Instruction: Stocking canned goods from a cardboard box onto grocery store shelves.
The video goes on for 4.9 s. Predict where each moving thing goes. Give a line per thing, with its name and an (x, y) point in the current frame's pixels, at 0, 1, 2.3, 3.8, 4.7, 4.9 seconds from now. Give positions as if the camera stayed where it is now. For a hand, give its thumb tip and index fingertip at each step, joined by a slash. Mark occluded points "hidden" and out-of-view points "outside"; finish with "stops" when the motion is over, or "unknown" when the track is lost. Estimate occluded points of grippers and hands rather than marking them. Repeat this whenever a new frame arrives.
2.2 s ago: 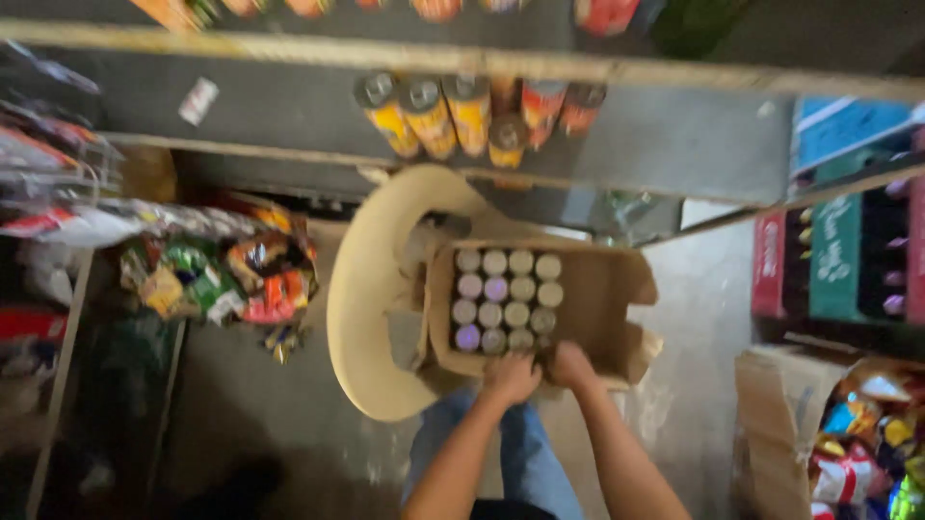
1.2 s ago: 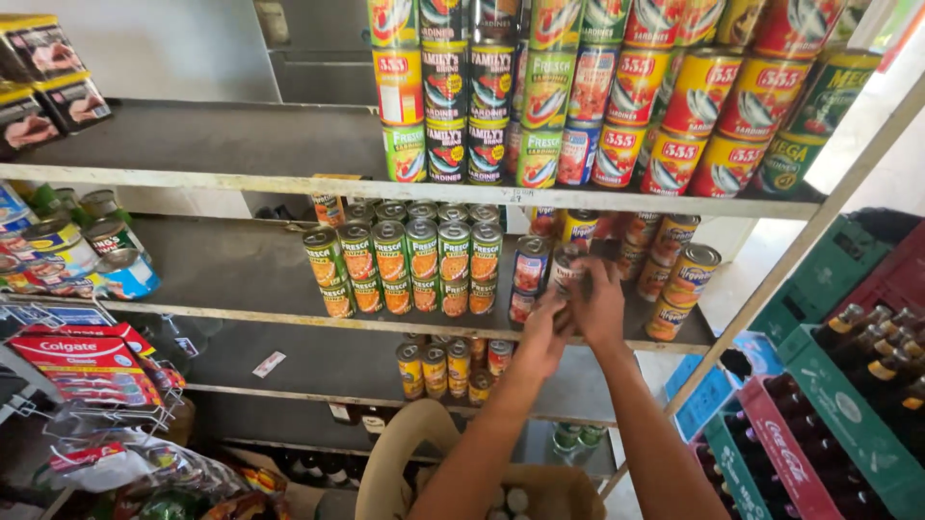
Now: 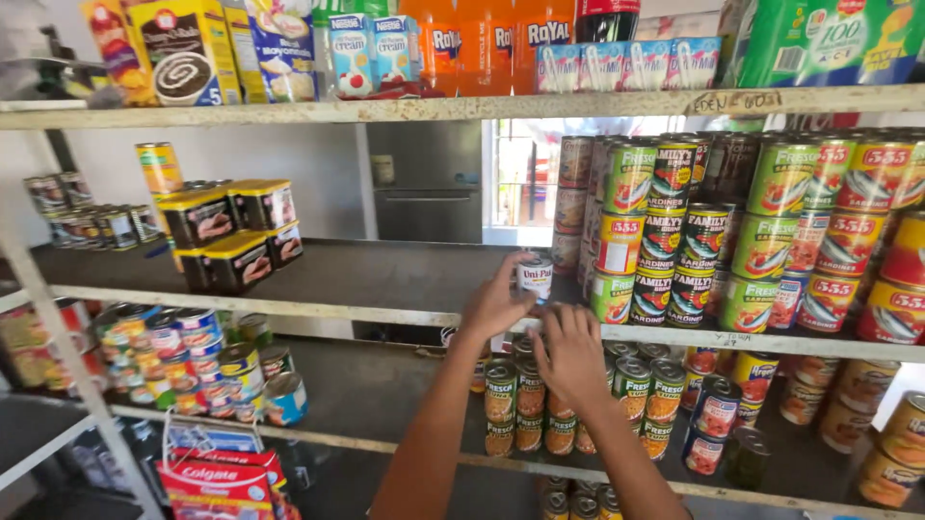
olive-green can: (746, 458) hidden (712, 401) (527, 239) stops
blue corned beef can: (717, 407) (717, 407) (717, 407) (717, 407) (697, 408) (735, 404)
left hand: (535, 293)/(531, 250) (707, 461)/(715, 439) (680, 411)/(671, 389) (535, 278)/(486, 251) (685, 450)/(689, 449) (677, 444)/(667, 432)
right hand: (533, 333)/(542, 307) (712, 469)/(710, 446) (721, 435)/(745, 370) (533, 311)/(558, 264) (699, 425)/(716, 393) (734, 422)/(754, 392)

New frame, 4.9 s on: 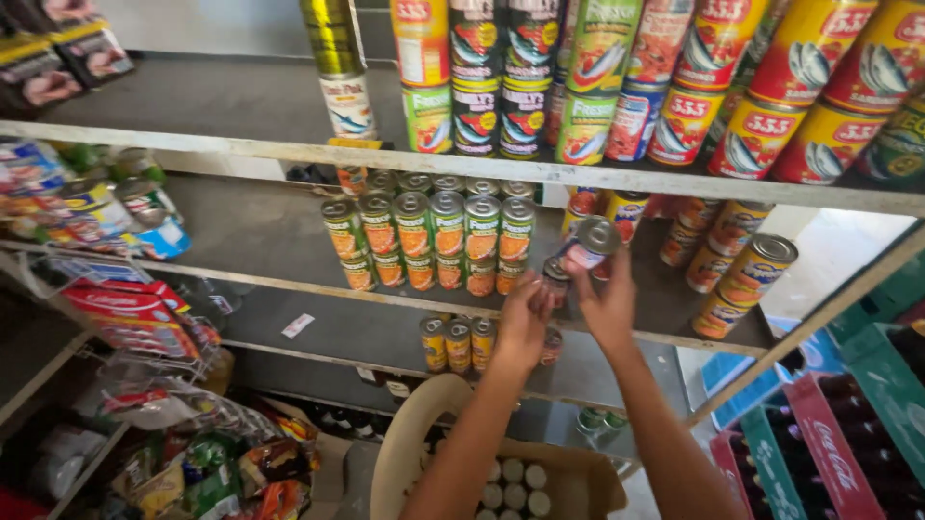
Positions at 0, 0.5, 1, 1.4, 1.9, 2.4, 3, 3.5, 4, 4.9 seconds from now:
olive-green can: (332, 38) (332, 38) (332, 38) (332, 38) (332, 38) (332, 38) (332, 38) (332, 38) (332, 38) (365, 34)
blue corned beef can: (590, 246) (431, 173) (298, 92) (299, 96) (301, 113) (301, 113) (301, 113) (301, 113) (301, 113) (314, 113)
blue corned beef can: (555, 277) (555, 277) (555, 277) (555, 277) (554, 279) (554, 281) (507, 239) (241, 32) (292, 31) (327, 35)
left hand: (534, 283)/(531, 272) (444, 194)/(408, 138) (302, 95)/(295, 80) (311, 117)/(242, 58) (480, 286)/(480, 247) (568, 296)/(534, 255) (529, 258)/(483, 213) (252, 35)/(199, 0) (293, 34)/(267, 7) (333, 108)/(324, 80)
right hand: (569, 262)/(600, 233) (434, 215)/(451, 143) (303, 160)/(289, 108) (310, 180)/(286, 126) (494, 284)/(495, 258) (564, 325)/(591, 283) (575, 317)/(561, 294) (328, 210)/(298, 200) (295, 156)/(290, 117) (351, 121)/(397, 95)

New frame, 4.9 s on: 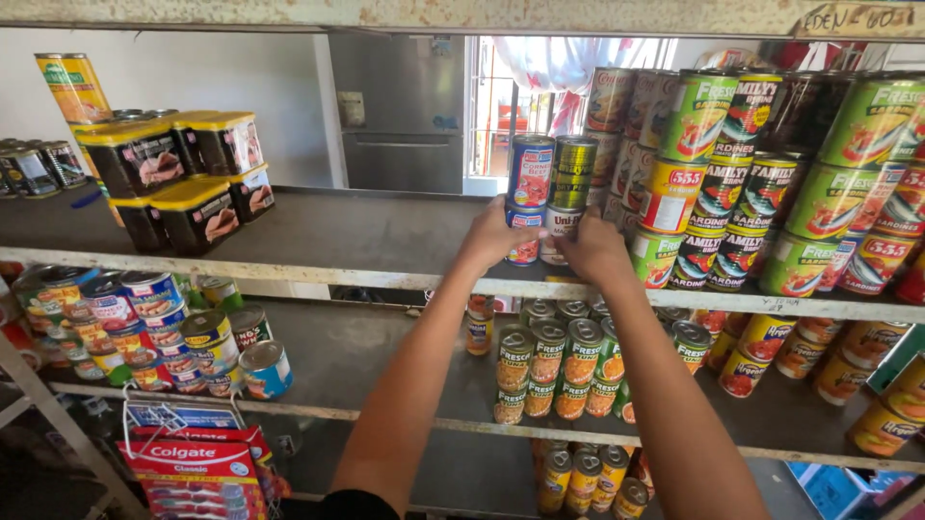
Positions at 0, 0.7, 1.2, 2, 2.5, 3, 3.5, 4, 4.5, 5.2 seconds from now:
white Uni-Pak mackerel can: (559, 234) (574, 216) (564, 218) (583, 208) (583, 208) hidden hidden hidden hidden hidden
blue corned beef can: (525, 237) (542, 221) (541, 222) (538, 212) (538, 211) (565, 213) (589, 216) (589, 218) stops
blue corned beef can: (530, 172) (547, 164) (547, 165) (541, 163) (542, 163) (582, 168) (599, 171) stops
left hand: (546, 233)/(524, 208) (560, 216)/(536, 201) (556, 215)/(528, 204) (550, 218)/(516, 192) (552, 218)/(515, 199) (566, 229)/(564, 205) (564, 254)/(574, 205) (563, 247)/(564, 210) (561, 248)/(560, 209) (545, 248)/(548, 215)
right hand: (549, 243)/(589, 221) (562, 229)/(608, 197) (565, 218)/(593, 197) (559, 239)/(556, 220) (560, 225)/(567, 214) (564, 217)/(574, 206) (560, 233)/(561, 226) (550, 236)/(555, 228) (558, 236)/(566, 239) (560, 246)/(565, 243)

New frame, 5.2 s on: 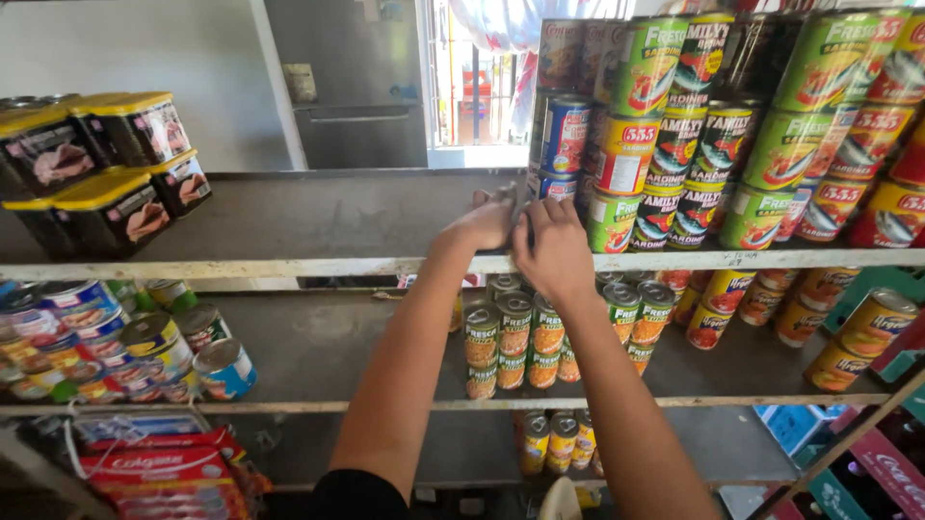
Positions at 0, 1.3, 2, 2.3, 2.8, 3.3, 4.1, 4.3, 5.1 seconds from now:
yellow Argentina can: hidden outside outside outside (778, 450) (736, 331) (753, 360) stops
left hand: (511, 220)/(512, 184) outside outside outside (789, 484)/(747, 428) (744, 350)/(697, 322) outside/(696, 507) outside outside
right hand: (522, 219)/(528, 216) outside outside outside (795, 471)/(789, 428) (759, 372)/(758, 351) (778, 505)/(764, 495) outside outside

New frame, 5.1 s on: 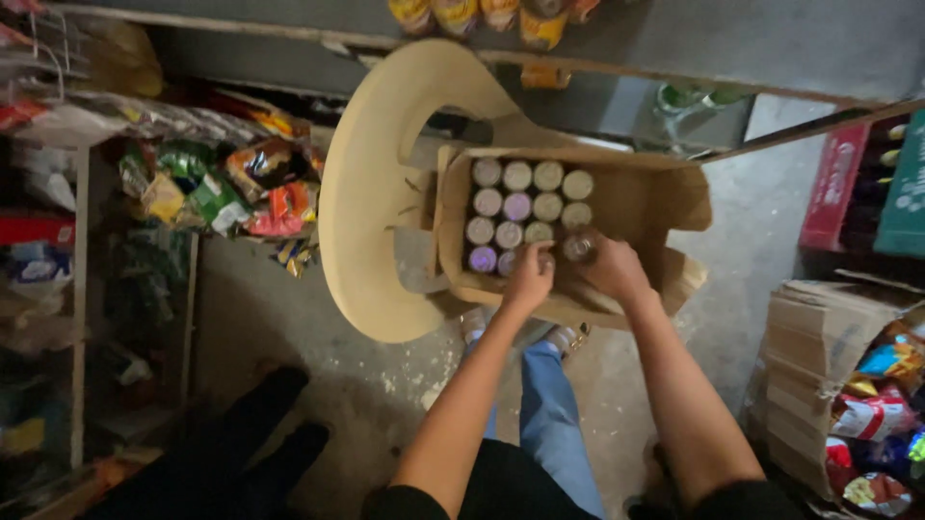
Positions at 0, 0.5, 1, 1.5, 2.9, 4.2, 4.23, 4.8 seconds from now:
yellow Argentina can: (581, 248) (663, 171) hidden hidden hidden hidden hidden hidden
yellow Argentina can: (577, 217) hidden hidden hidden hidden (586, 233) (587, 238) (632, 224)
left hand: (552, 266)/(550, 241) (664, 249)/(654, 144) unknown
right hand: (584, 264)/(582, 223) (694, 223)/(698, 140) unknown

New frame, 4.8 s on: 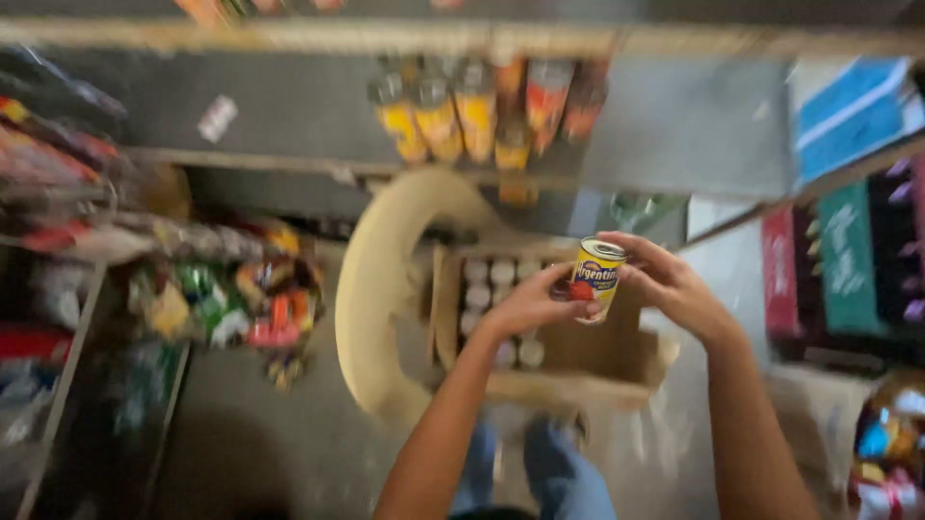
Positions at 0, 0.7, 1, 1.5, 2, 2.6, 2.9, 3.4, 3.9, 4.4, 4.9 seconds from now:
yellow Argentina can: (594, 279) outside outside outside stops
yellow Argentina can: (552, 278) (552, 278) (552, 278) (552, 278) (552, 278) (544, 277) (560, 286) (577, 299) (622, 198) outside outside
left hand: (589, 309)/(593, 274) outside outside (693, 58)/(679, 19) (546, 317)/(541, 278) (544, 336)/(527, 296) (539, 331)/(527, 292) (571, 298)/(577, 293) (625, 244)/(610, 184) outside outside
right hand: (617, 279)/(601, 241) (781, 31)/outside (746, 55)/(754, 17) (707, 86)/(716, 55) (589, 298)/(576, 282) (554, 286)/(542, 255) (560, 298)/(565, 266) (591, 270)/(591, 259) (638, 224)/(669, 152) (778, 17)/outside outside

